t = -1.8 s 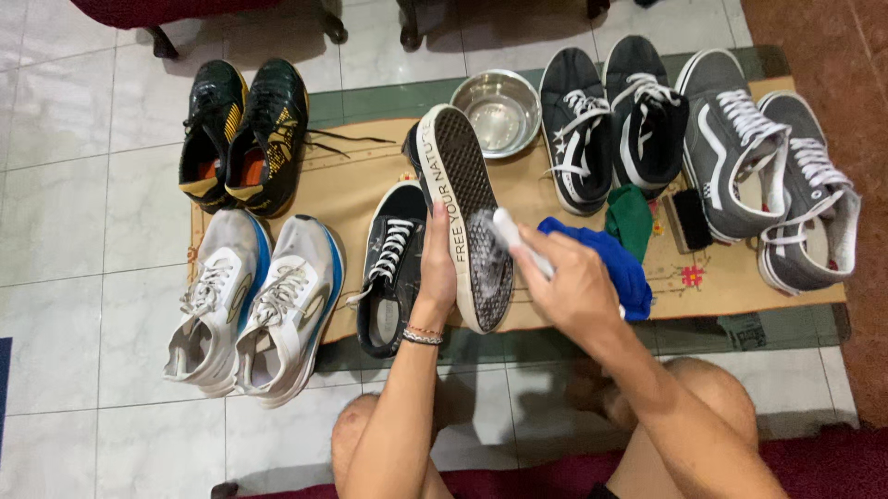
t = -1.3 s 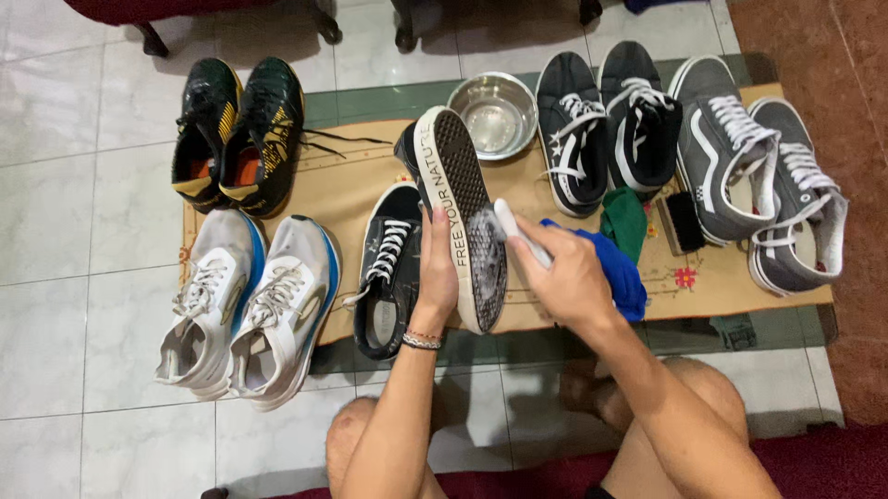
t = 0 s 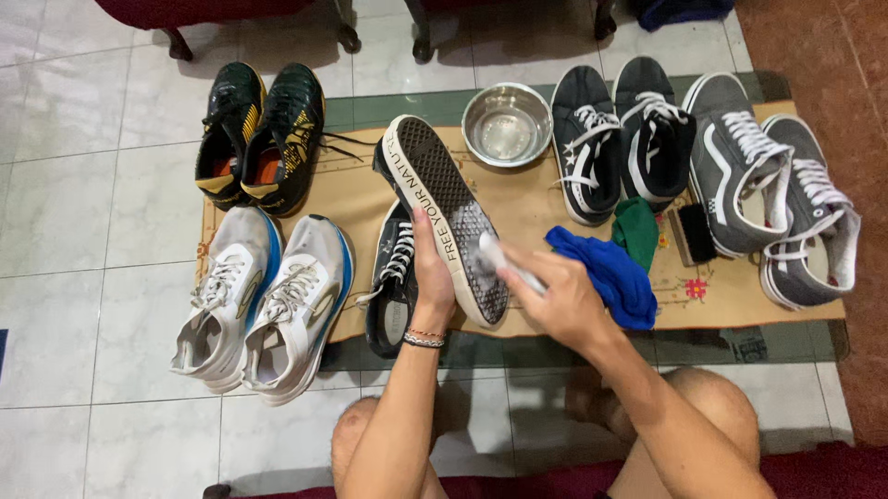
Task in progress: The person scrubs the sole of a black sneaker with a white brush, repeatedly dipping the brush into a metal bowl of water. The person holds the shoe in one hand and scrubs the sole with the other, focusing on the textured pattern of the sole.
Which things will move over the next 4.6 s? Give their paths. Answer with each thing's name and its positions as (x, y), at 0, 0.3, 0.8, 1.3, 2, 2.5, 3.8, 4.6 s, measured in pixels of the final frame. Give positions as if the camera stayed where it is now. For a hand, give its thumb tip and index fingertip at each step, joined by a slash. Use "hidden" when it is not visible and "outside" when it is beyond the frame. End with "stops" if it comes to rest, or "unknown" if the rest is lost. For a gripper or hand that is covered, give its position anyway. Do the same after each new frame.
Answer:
black sneaker with lettered white sole edge: (443, 219) (443, 219) (454, 219) (436, 218) (426, 219) (425, 221) (446, 221) (448, 228)
white scrub brush: (537, 284) (541, 287) (543, 290) (537, 305) (543, 301) (546, 303) (546, 276) (568, 254)
left hand: (423, 212)/(421, 187) (422, 216)/(420, 195) (436, 209)/(430, 194) (420, 223)/(437, 190) (396, 203)/(420, 179) (387, 205)/(418, 181) (422, 206)/(440, 185) (400, 201)/(476, 191)
right hand: (501, 273)/(495, 248) (506, 273)/(500, 250) (505, 273)/(501, 249) (502, 290)/(496, 269) (504, 287)/(499, 264) (509, 289)/(503, 267) (514, 258)/(511, 237) (563, 248)/(549, 225)

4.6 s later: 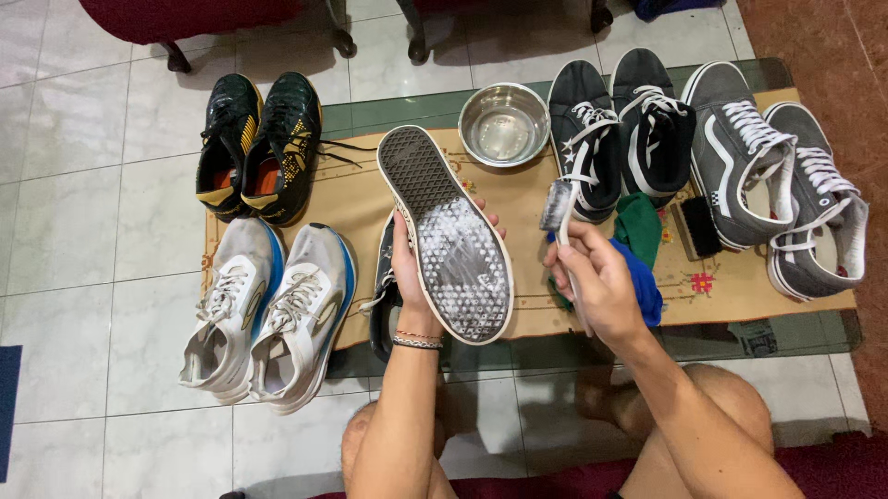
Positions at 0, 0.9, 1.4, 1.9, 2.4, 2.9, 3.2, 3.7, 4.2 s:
black sneaker with lettered white sole edge: (447, 233) (444, 233) (446, 232) (448, 234) (441, 234) (427, 232) (420, 233) stops
white scrub brush: (569, 255) (595, 254) (581, 259) (563, 274) (556, 287) (556, 299) (552, 307) (578, 285) (607, 248)
blue cloth: (626, 279) (597, 275) (553, 278) (540, 276) (540, 269) (539, 273) (533, 284) (541, 289) (541, 289)
left hand: (398, 208)/(474, 195) (395, 204)/(474, 196) (397, 203)/(468, 192) (410, 200)/(454, 188) (403, 202)/(445, 188) (382, 207)/(422, 185) (369, 214)/(401, 190) (363, 210)/(396, 186) (361, 212)/(398, 186)
right hand: (563, 249)/(549, 226) (564, 251)/(574, 244) (542, 254)/(544, 243) (522, 259)/(520, 252) (517, 272)/(512, 273) (516, 295)/(508, 287) (508, 308)/(498, 301) (564, 284)/(558, 281) (569, 236)/(572, 235)

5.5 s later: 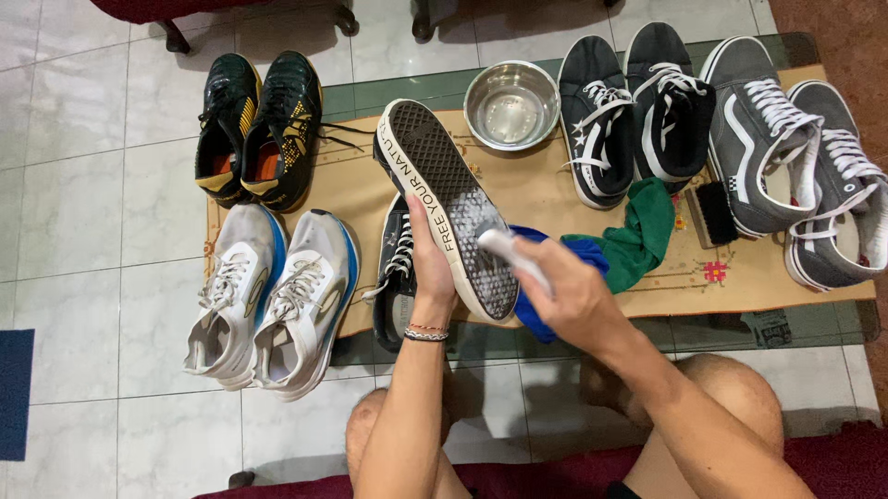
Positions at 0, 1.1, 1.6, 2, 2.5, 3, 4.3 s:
white scrub brush: (544, 281) (550, 289) (546, 300) (543, 299) (553, 315) (547, 305) (546, 297)
left hand: (418, 189)/(434, 169) (423, 193)/(435, 171) (411, 196)/(425, 175) (416, 198)/(429, 178) (420, 200)/(428, 177) (436, 203)/(448, 181) (422, 192)/(433, 169)
right hand: (517, 272)/(514, 245) (525, 270)/(525, 245) (515, 291)/(514, 271) (510, 285)/(513, 269) (508, 298)/(516, 284) (510, 277)/(517, 271) (510, 257)/(519, 259)

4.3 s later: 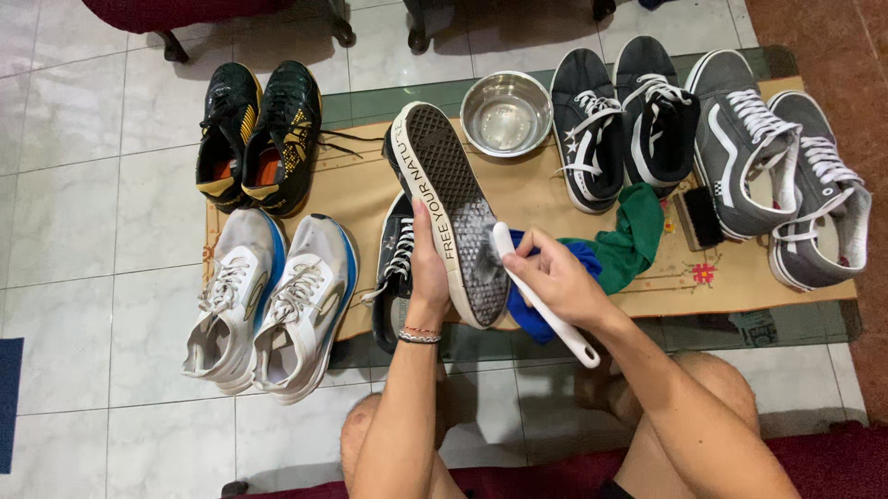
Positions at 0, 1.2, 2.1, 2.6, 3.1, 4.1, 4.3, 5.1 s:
black sneaker with lettered white sole edge: (450, 213) (464, 214) (474, 220) (488, 231) (485, 242) (479, 263) stops
white scrub brush: (542, 298) (562, 284) (553, 294) (562, 286) (565, 286) (542, 334) (553, 294) (548, 306)
left hand: (423, 194)/(433, 174) (439, 202)/(447, 176) (452, 207)/(460, 184) (473, 196)/(479, 190) (477, 201)/(497, 203) (485, 211)/(503, 237) (484, 212)/(505, 237) (481, 206)/(506, 224)
right hand: (508, 259)/(516, 261) (532, 242)/(540, 244) (516, 257)/(525, 256) (530, 250)/(541, 249) (532, 250)/(543, 247) (497, 315)/(506, 303) (519, 264)/(535, 257) (510, 280)/(521, 271)

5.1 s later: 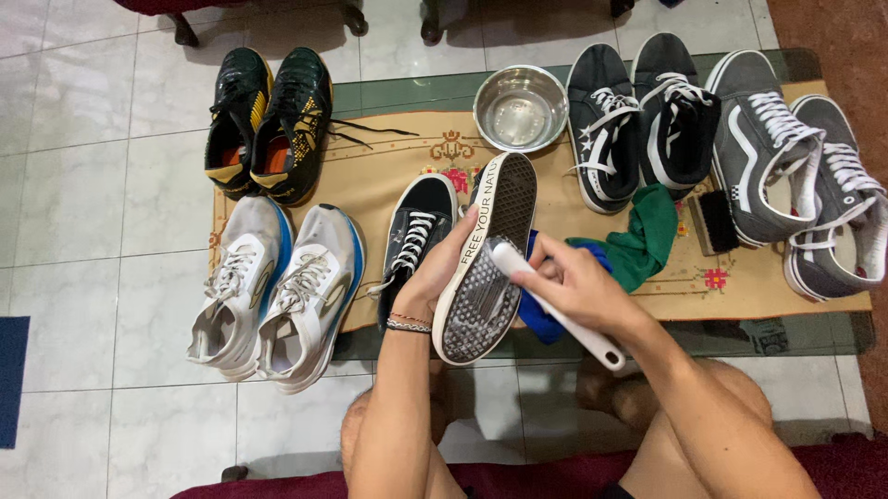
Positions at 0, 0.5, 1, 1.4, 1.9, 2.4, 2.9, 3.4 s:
black sneaker with lettered white sole edge: (486, 258) (476, 238) (461, 228) (448, 214) (425, 210) (416, 210) (411, 208) (402, 205)
white scrub brush: (555, 306) (557, 309) (536, 346) (542, 316) (536, 308) (529, 286) (528, 290) (526, 294)
left hand: (491, 203)/(515, 222) (464, 192)/(491, 197) (434, 191)/(463, 190) (408, 180)/(443, 171) (391, 181)/(415, 168) (384, 180)/(400, 166) (376, 185)/(402, 173) (366, 188)/(366, 182)
right hand: (517, 279)/(528, 270) (520, 280)/(532, 272) (494, 321)/(506, 315) (510, 278)/(522, 278) (519, 276)/(522, 271) (518, 269)/(517, 253) (518, 275)/(510, 258) (519, 281)/(511, 264)

